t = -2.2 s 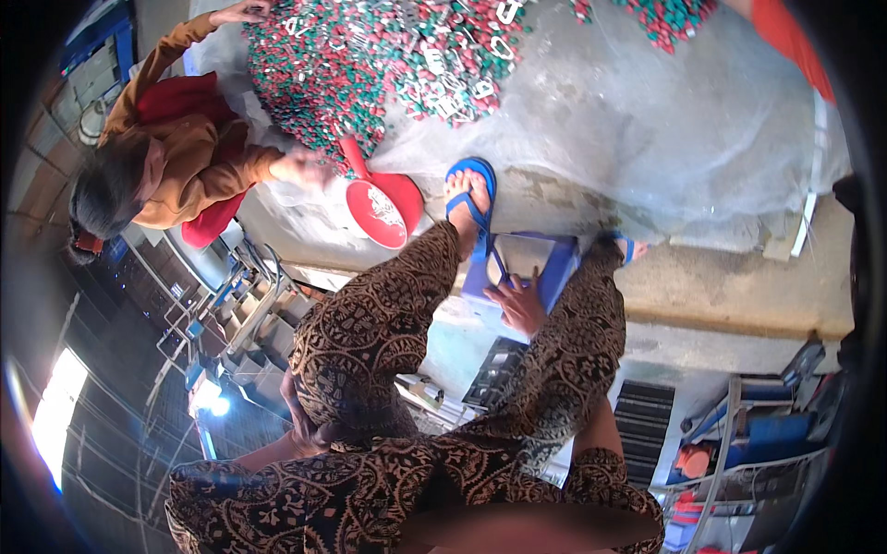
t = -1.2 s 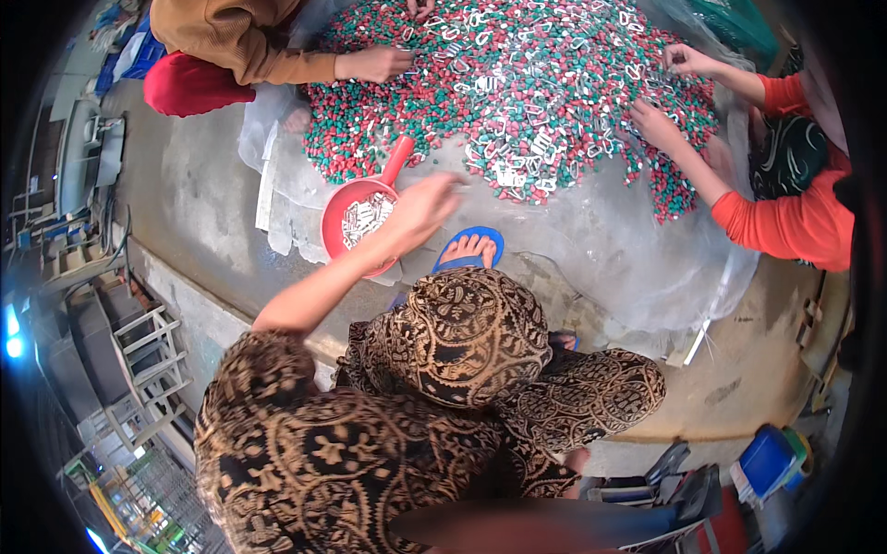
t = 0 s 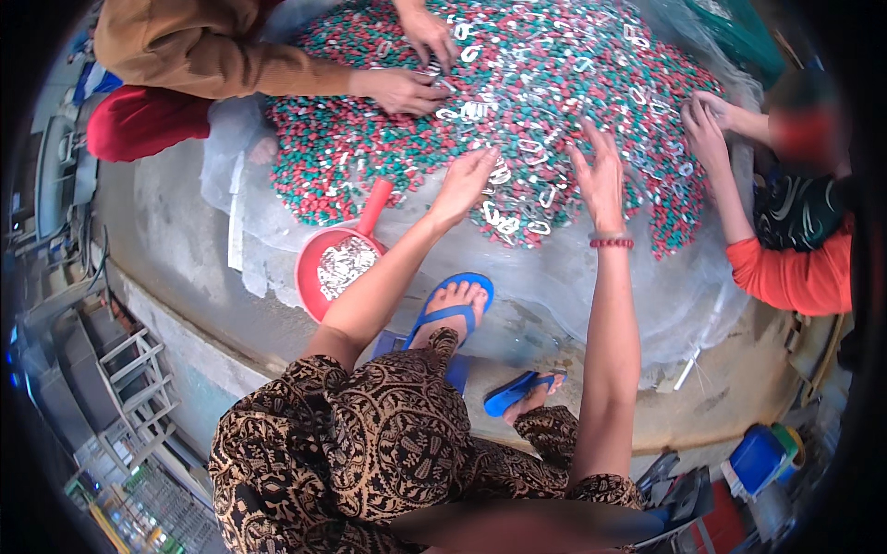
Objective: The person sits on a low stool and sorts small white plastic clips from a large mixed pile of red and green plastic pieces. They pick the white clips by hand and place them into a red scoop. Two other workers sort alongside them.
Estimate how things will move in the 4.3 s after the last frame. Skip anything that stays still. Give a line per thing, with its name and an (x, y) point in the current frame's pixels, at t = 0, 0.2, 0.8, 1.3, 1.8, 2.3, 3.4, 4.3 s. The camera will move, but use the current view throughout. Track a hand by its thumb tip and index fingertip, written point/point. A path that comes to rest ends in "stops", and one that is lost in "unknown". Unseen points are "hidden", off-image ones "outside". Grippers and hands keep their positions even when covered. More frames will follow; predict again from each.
handful of silvery-white clips: hidden hidden (580, 192) (578, 207) (575, 223) (577, 258) (563, 298) (552, 306)
left hand: (495, 161)/(495, 175) (436, 149)/(438, 159) (486, 132)/(480, 116) (470, 113)/(475, 132) (523, 159)/(525, 149) (523, 132)/(525, 141) (447, 139)/(443, 121) (432, 124)/(439, 125)
right hand: (574, 151)/(585, 120) (537, 155)/(543, 140) (584, 173)/(583, 162) (535, 194)/(545, 171) (575, 201)/(569, 209) (591, 249)/(581, 223) (580, 287)/(575, 264) (569, 299)/(558, 266)

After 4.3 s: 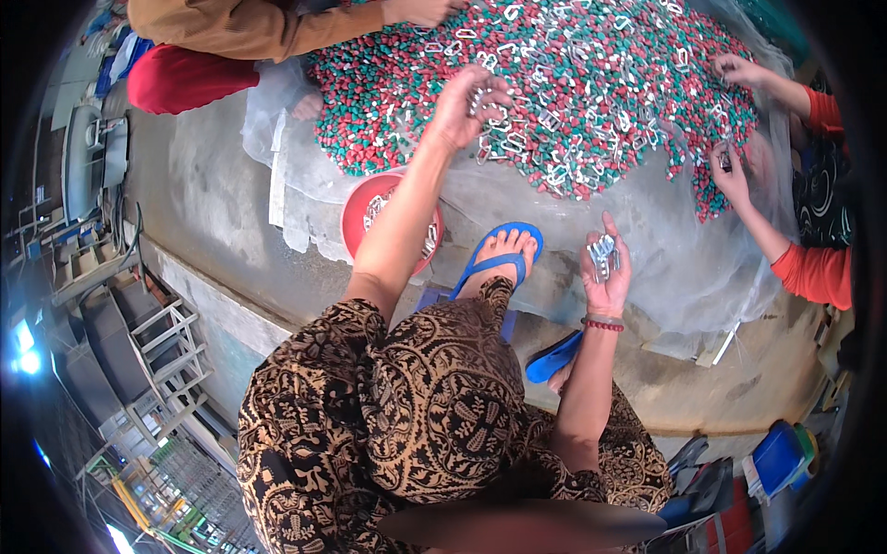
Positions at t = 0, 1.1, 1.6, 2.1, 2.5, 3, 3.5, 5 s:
handful of silvery-white clips: (601, 256) (595, 278) (585, 258) (585, 264) (590, 247) (592, 228) (617, 247) (759, 293)
left hand: (480, 71)/(488, 73) (495, 106)/(485, 103) (549, 108)/(547, 105) (523, 112)/(514, 101) (611, 215)/(617, 203) (549, 131)/(551, 133) (555, 113)/(569, 102) (768, 146)/(778, 121)
right hand: (618, 249)/(608, 216) (606, 263)/(597, 252) (608, 244)/(593, 227) (608, 252)/(594, 235) (619, 234)/(593, 209) (621, 216)/(599, 197) (639, 235)/(630, 228) (799, 255)/(757, 206)

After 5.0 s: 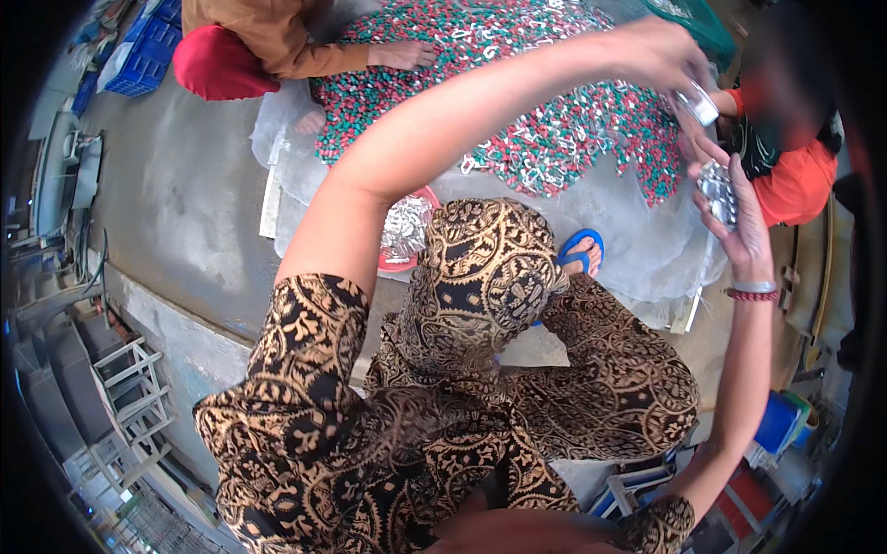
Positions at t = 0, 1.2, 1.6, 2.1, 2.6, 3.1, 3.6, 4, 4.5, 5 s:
handful of silvery-white clips: (718, 193) (590, 193) (603, 198) (638, 204) (632, 201) (620, 206) (602, 214) (605, 214) (631, 215) (611, 216)
left hand: (695, 98)/(701, 85) (513, 103)/(505, 96) (608, 159)/(611, 145) (511, 127)/(524, 112) (559, 141)/(576, 139) (525, 126)/(532, 108) (549, 126)/(547, 116) (596, 178)/(600, 153) (496, 95)/(508, 86) (519, 139)/(526, 119)
right hand: (734, 153)/(698, 140) (599, 171)/(585, 170) (619, 186)/(605, 174) (653, 203)/(640, 188) (643, 194)/(635, 185) (634, 193)/(618, 178) (614, 195)/(598, 188) (619, 198)/(608, 187) (645, 202)/(636, 188) (625, 200)/(615, 187)

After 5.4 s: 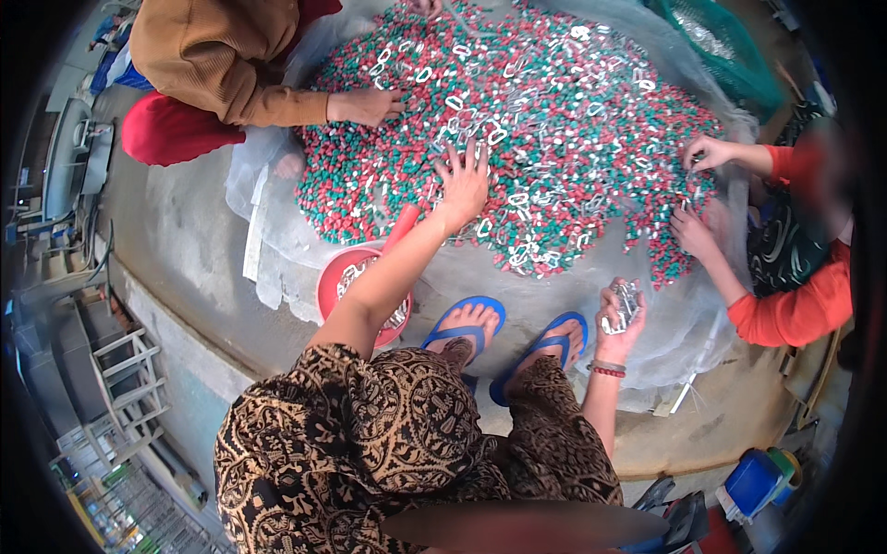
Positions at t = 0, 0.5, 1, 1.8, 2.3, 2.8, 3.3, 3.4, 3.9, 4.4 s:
handful of silvery-white clips: (621, 305) (673, 249) (615, 323) (617, 311) (659, 300) (650, 314) (644, 321) (644, 320) (619, 297) (672, 161)
left hand: (481, 183)/(482, 149) (482, 141)/(478, 135) (496, 105)/(496, 97) (506, 164)/(497, 139) (620, 265)/(640, 284) (531, 177)/(521, 168) (485, 157)/(471, 156) (489, 147)/(478, 151) (605, 261)/(620, 267) (659, 137)/(680, 134)
right hand: (642, 295)/(638, 281) (700, 224)/(692, 206) (632, 306)/(627, 297) (636, 296)/(631, 286) (686, 294)/(674, 281) (673, 302)/(666, 296) (665, 310)/(661, 304) (664, 310)/(659, 303) (647, 289)/(640, 279) (653, 297)/(667, 272)

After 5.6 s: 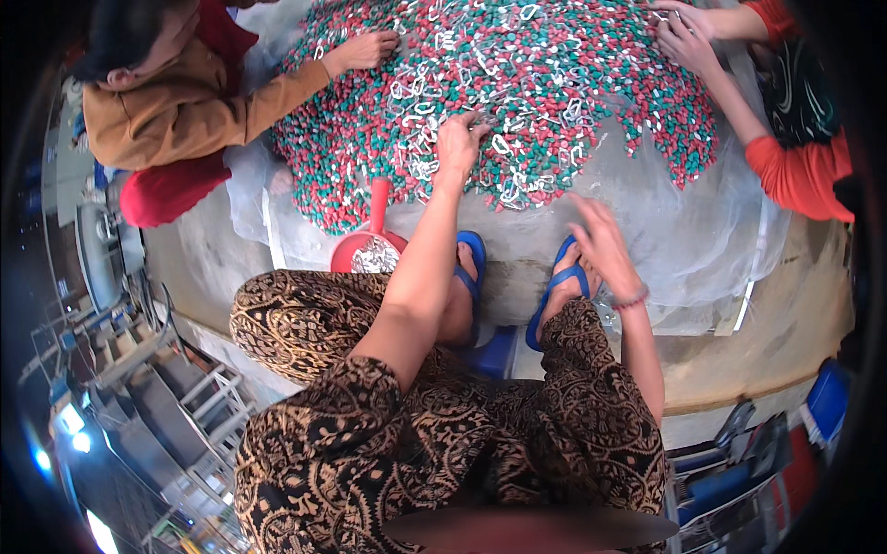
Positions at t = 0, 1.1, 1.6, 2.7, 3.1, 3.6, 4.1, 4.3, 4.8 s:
red plastic scoop: (371, 259) (371, 259) (371, 259) (415, 67) (624, 18) outside outside hidden hidden
left hand: (485, 130)/(476, 117) (502, 161)/(515, 170) (454, 160)/(461, 142) (364, 88)/(350, 74) (618, 37)/(600, 41) (682, 36)/(675, 27) (679, 2)/(684, 1) (573, 60)/(551, 59) (488, 145)/(485, 132)
right hand: (577, 227)/(574, 195) (565, 155)/(562, 135) (536, 163)/(540, 132) (575, 245)/(572, 234) (551, 287)/(546, 273) (561, 286)/(554, 271) (572, 302)/(563, 280) stops

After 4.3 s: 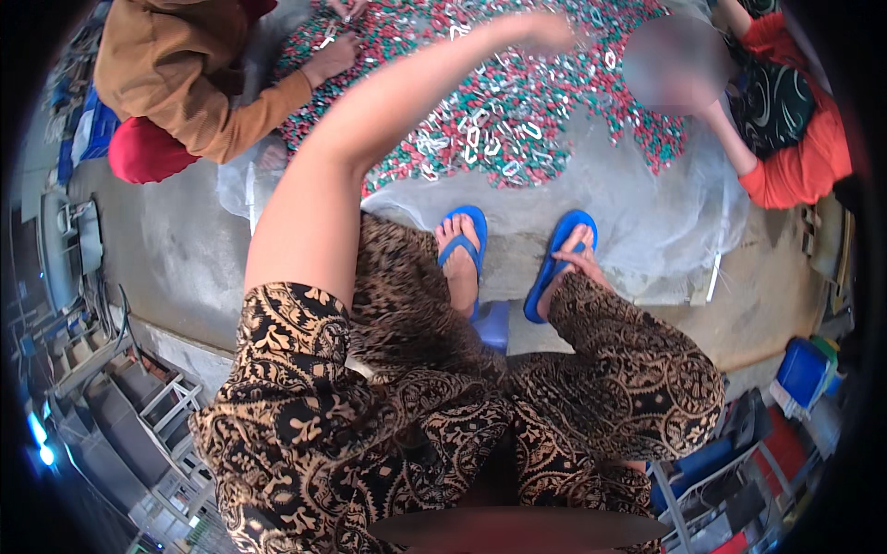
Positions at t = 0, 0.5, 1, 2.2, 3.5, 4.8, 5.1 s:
red plastic scoop: hidden hidden hidden (640, 213) outside (330, 258) (330, 258)
left hand: (583, 59)/(562, 57) (486, 132)/(483, 120) (527, 144)/(519, 146) outside outside (412, 180)/(420, 174) (424, 175)/(425, 167)
right hand: (568, 275)/(559, 257) (569, 277)/(557, 258) (567, 272)/(555, 254) (638, 285)/(637, 275) (520, 122)/(562, 62) (536, 181)/(550, 144) (516, 167)/(525, 147)

